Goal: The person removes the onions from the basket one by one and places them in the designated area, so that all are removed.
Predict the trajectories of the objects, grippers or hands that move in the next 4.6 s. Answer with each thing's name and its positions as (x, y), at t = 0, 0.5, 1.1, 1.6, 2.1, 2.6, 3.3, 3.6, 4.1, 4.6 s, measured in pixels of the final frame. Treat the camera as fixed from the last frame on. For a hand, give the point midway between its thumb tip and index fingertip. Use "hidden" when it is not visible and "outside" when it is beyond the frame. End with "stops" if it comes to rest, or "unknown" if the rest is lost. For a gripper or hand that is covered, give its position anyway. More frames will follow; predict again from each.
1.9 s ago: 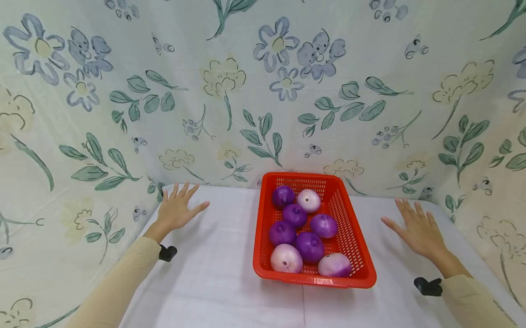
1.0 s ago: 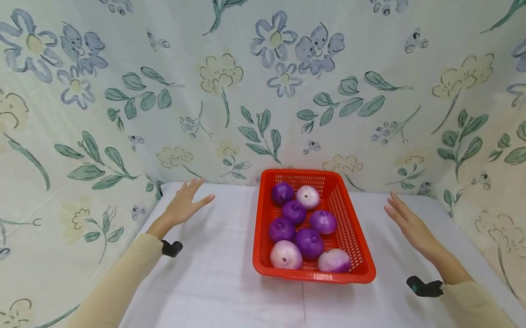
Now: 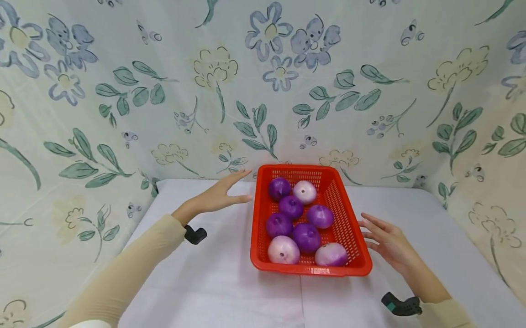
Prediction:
pale pink onion: (284, 251) (284, 251) (284, 251) (284, 251) (284, 250) (284, 251) (283, 250) (284, 250) (288, 248) (293, 238)
left hand: (255, 183) (277, 197) (289, 228) (294, 243) (297, 249) (296, 253) (295, 257) (295, 256) (299, 250) (299, 235)
right hand: (368, 217) (362, 221) (362, 225) stops

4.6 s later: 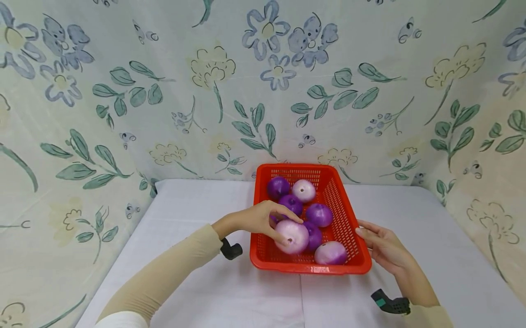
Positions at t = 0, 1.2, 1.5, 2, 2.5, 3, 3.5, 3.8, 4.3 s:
pale pink onion: (292, 237) (255, 190) (244, 189) (226, 190) stops
left hand: (299, 234) (258, 185) (247, 182) (230, 185) (224, 186) (225, 190) (225, 182) (236, 174) (270, 180)

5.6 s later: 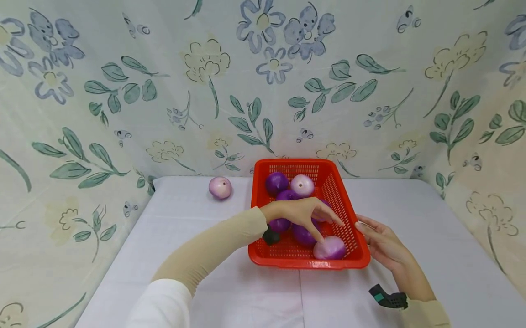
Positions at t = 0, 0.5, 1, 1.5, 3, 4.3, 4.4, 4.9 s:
pink and purple onion: (330, 249) (330, 249) (330, 248) (330, 248) (333, 233) (275, 188) (269, 186) (234, 184)
left hand: (339, 234) (341, 241) (339, 250) (339, 250) (342, 232) (284, 188) (277, 185) (241, 180)

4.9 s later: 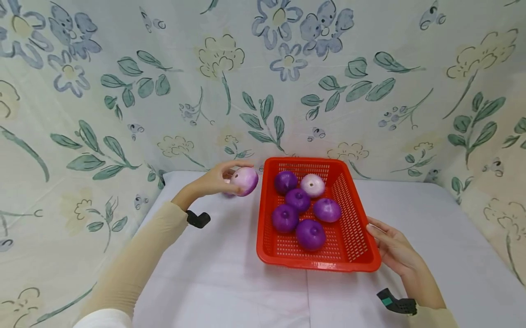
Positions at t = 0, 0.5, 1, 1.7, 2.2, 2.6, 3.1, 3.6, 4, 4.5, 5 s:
pink and purple onion: (244, 181) (216, 185) (206, 184) stops
left hand: (252, 178) (224, 180) (212, 180) (207, 181) (209, 181) (209, 181) (202, 180) (208, 173) (235, 170) (270, 174) (294, 183)

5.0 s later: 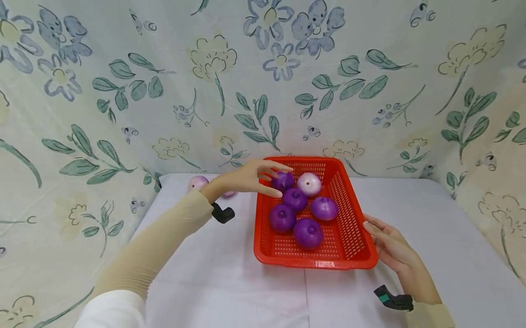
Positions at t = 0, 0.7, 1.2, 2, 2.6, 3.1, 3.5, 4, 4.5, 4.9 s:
dark purple onion: (308, 233) (308, 233) (308, 233) (308, 235) (311, 236) (315, 227) (309, 212) (287, 192) (256, 183) (237, 191)
left hand: (290, 183) (320, 214) (325, 225) (321, 234) (323, 237) (326, 228) (319, 210) (295, 188) (263, 178) (244, 186)

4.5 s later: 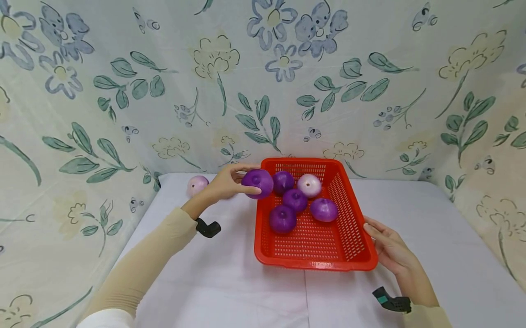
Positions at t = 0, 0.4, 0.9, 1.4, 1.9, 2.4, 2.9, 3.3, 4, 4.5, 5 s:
dark purple onion: (257, 184) (239, 192) (228, 202) (224, 207) stops
left hand: (264, 179) (245, 186) (235, 196) (231, 201) (229, 204) (229, 205) (226, 201) (226, 193) (258, 183) (290, 194) (303, 204)

